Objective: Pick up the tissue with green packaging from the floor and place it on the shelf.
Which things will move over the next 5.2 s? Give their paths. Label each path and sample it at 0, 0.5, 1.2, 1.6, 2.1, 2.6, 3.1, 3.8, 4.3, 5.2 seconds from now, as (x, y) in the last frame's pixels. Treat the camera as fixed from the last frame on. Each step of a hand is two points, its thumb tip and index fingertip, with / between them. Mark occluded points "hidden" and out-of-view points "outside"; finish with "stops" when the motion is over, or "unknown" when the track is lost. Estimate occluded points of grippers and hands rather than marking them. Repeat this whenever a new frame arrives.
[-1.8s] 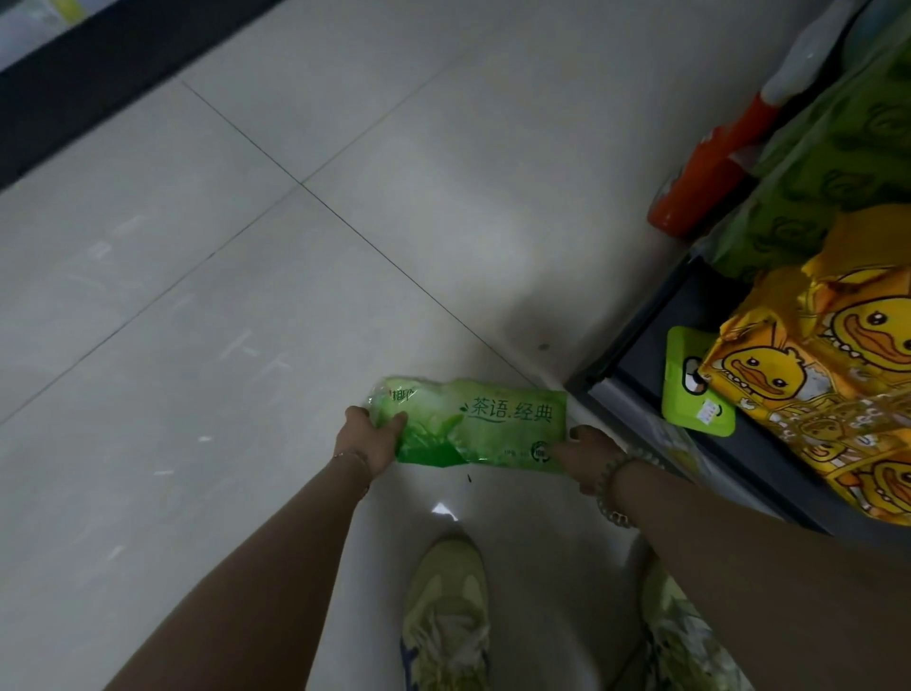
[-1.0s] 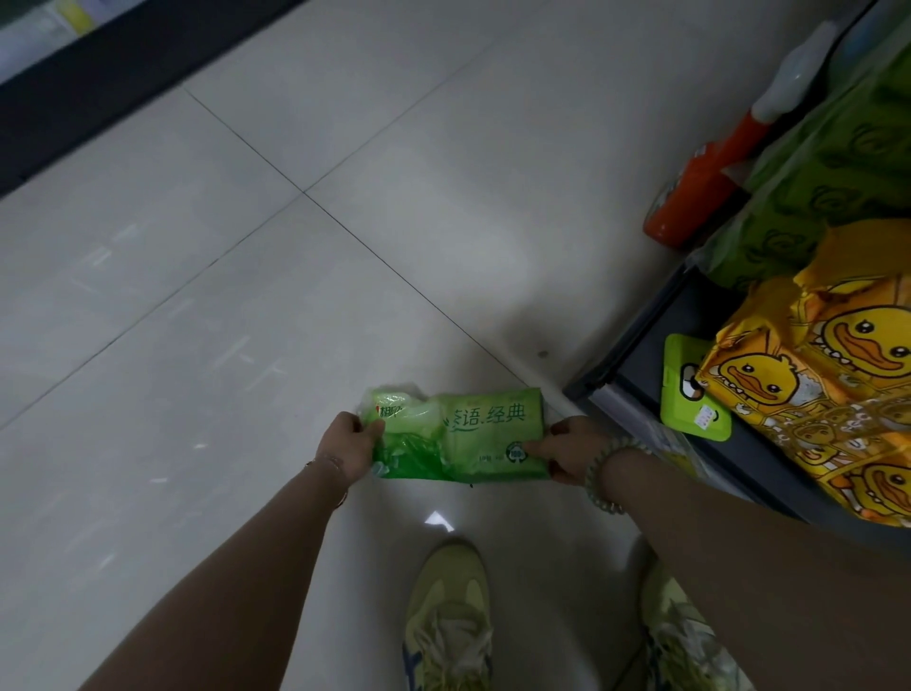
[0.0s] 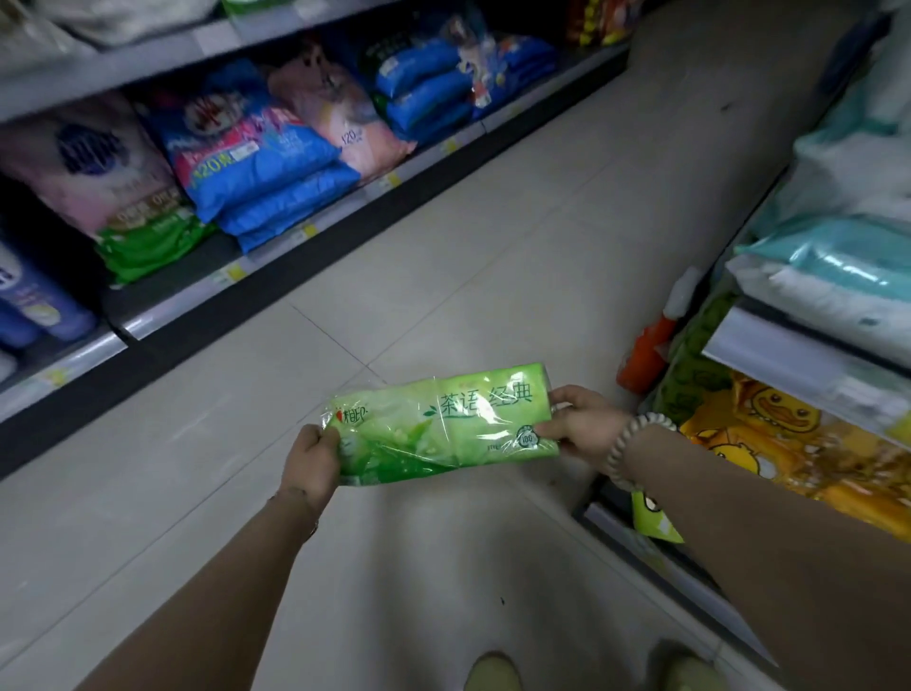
green tissue pack: (441, 423) (470, 340) (632, 68) outside hidden hidden hidden hidden hidden hidden
left hand: (330, 429)/(337, 443) (304, 339)/(318, 352) outside/(269, 3) unknown
right hand: (529, 435)/(534, 409) (622, 368)/(623, 330) outside unknown

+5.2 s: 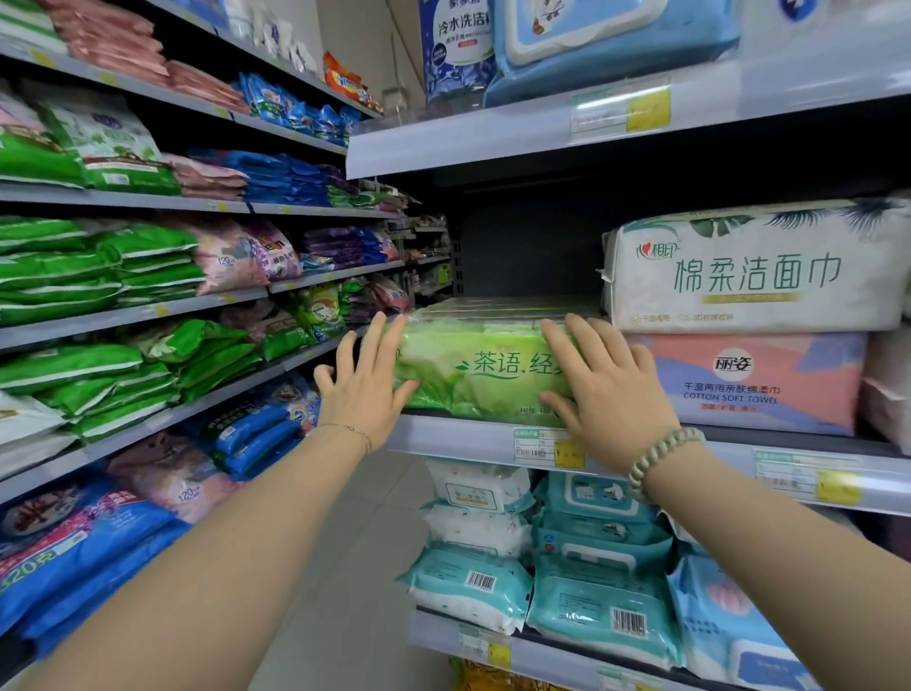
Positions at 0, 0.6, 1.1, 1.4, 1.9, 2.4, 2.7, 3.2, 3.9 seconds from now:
green tissue pack: (491, 369) (479, 372) (469, 372) (471, 372) (461, 369) (454, 374) stops
left hand: (416, 376)/(397, 316) (413, 384)/(389, 306) (350, 383)/(331, 412) (418, 374)/(398, 397) (611, 343)/(596, 329) (701, 315)/(703, 240) (674, 321)/(681, 240) (681, 407)/(608, 351) (674, 383)/(631, 357)
right hand: (547, 397)/(554, 328) (540, 390)/(542, 311) (553, 361)/(549, 329) (577, 365)/(581, 356) (735, 358)/(729, 342) (763, 356)/(763, 267) (731, 345)/(734, 264) (764, 411)/(847, 349) (769, 396)/(803, 364)

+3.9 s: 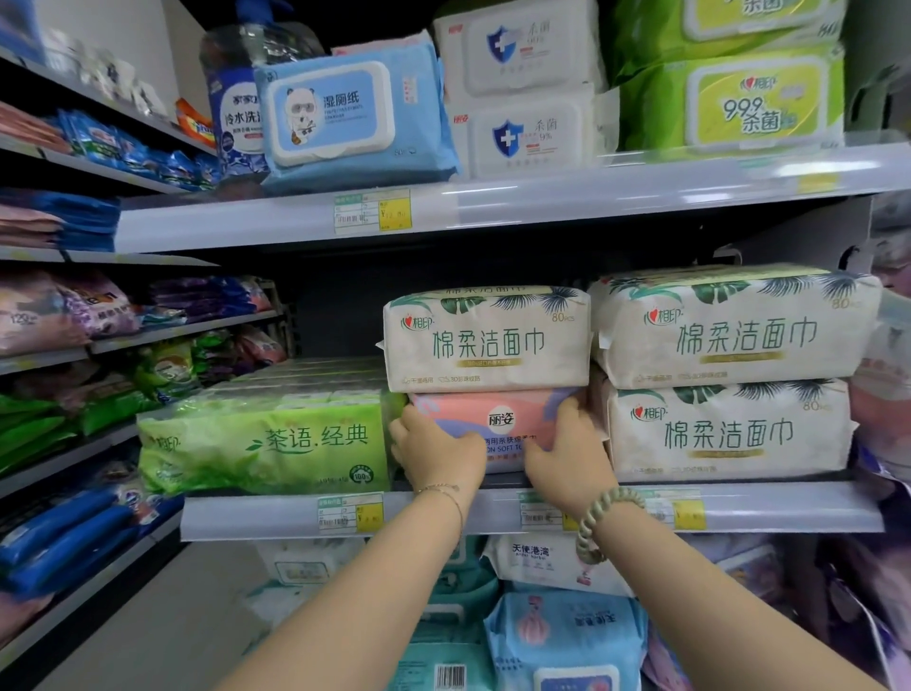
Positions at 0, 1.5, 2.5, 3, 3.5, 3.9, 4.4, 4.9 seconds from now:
left hand: (461, 438)/(430, 416) (634, 441)/(592, 393) (683, 427)/(602, 326) (683, 462)/(678, 315) (613, 414)/(600, 322) (476, 388)/(399, 318) (410, 383)/(380, 316) (208, 416)/(127, 418)
right hand: (531, 443)/(558, 412) (723, 438)/(719, 431) (727, 426)/(852, 329) (689, 450)/(763, 310) (658, 449)/(672, 344) (497, 422)/(475, 347) (465, 460)/(465, 403) (326, 444)/(386, 378)

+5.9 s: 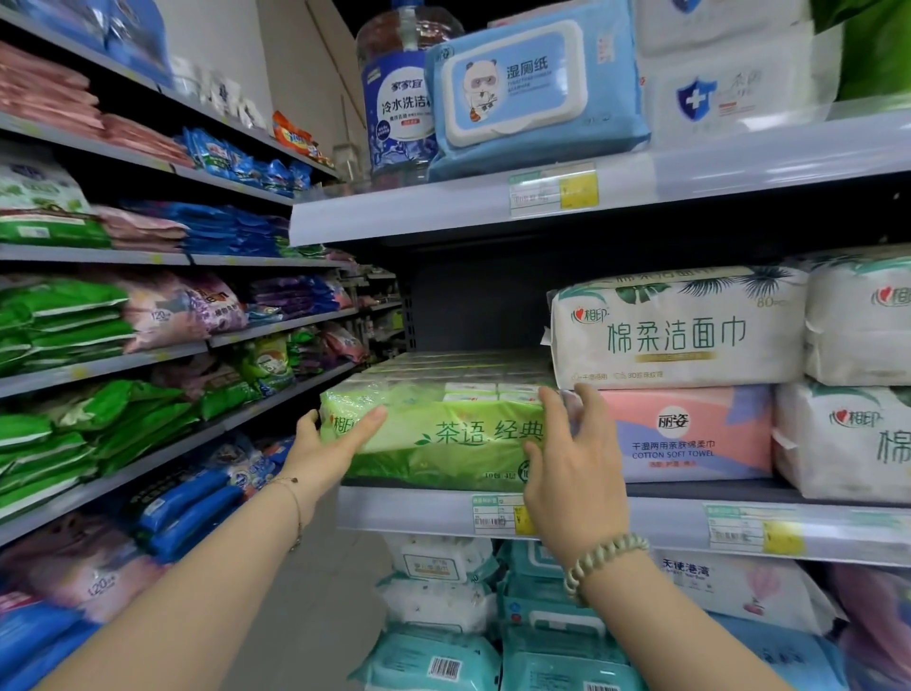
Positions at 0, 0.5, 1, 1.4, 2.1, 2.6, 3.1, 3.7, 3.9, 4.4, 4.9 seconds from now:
left hand: (383, 405)/(320, 403) (324, 370)/(361, 401) (312, 368)/(335, 408) (454, 402)/(455, 363) (530, 423)/(523, 381) (574, 458)/(572, 448) (600, 432)/(597, 412) (606, 420)/(593, 396) (608, 352)/(589, 342) (605, 300)/(582, 311) (614, 304)/(606, 296)
right hand: (536, 457)/(547, 397) (508, 455)/(506, 391) (504, 457)/(508, 400) (481, 427)/(479, 379) (544, 434)/(552, 418) (640, 513)/(627, 457) (635, 451)/(623, 416) (646, 433)/(642, 396) (634, 355)/(644, 336) (621, 304)/(639, 307) (659, 304)/(668, 291)

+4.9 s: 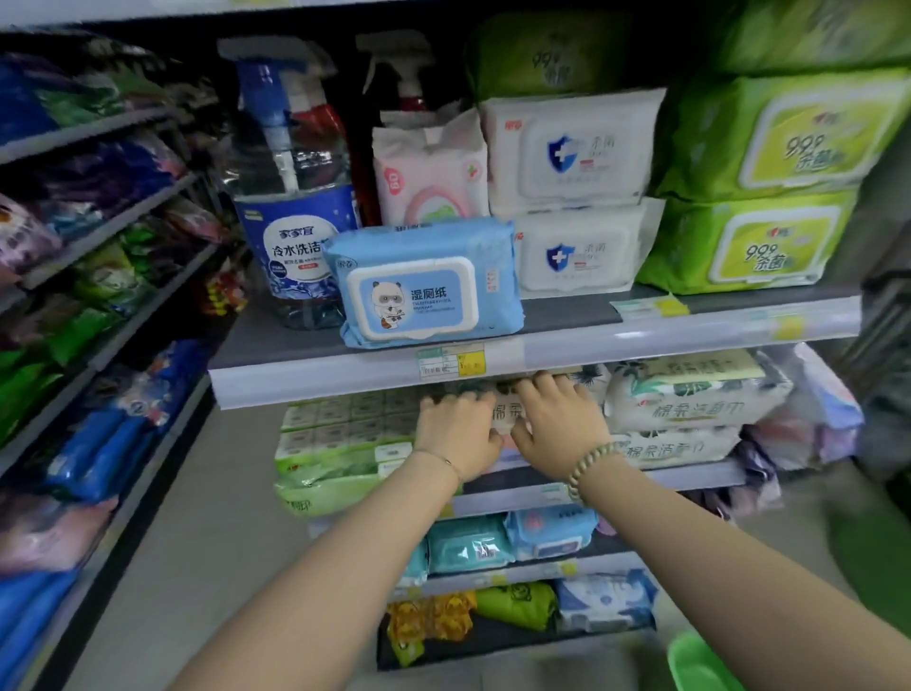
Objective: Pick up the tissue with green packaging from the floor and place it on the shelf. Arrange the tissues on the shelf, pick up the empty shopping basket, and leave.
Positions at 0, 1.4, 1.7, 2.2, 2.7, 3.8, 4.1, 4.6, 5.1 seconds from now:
empty green shopping basket: (705, 667) (705, 667) (705, 667) (705, 667) (705, 667) (705, 667) (705, 667) outside outside
left hand: (495, 426)/(490, 399) outside outside outside outside (884, 690)/(894, 683) outside/(848, 681) (808, 681)/(825, 673) (814, 665)/(831, 667)
right hand: (522, 425)/(529, 405) outside outside outside outside outside outside outside outside

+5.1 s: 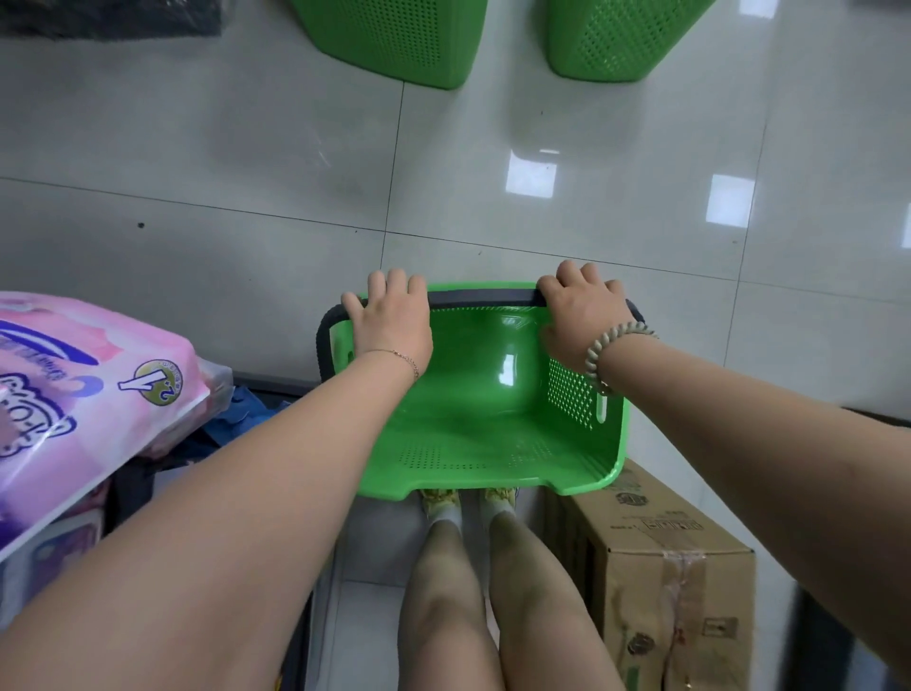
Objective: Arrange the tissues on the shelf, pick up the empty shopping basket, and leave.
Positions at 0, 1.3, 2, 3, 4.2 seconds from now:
empty green shopping basket: (480, 392) outside hidden hidden hidden
left hand: (404, 315)/(414, 289) outside unknown
right hand: (548, 318)/(545, 286) outside unknown

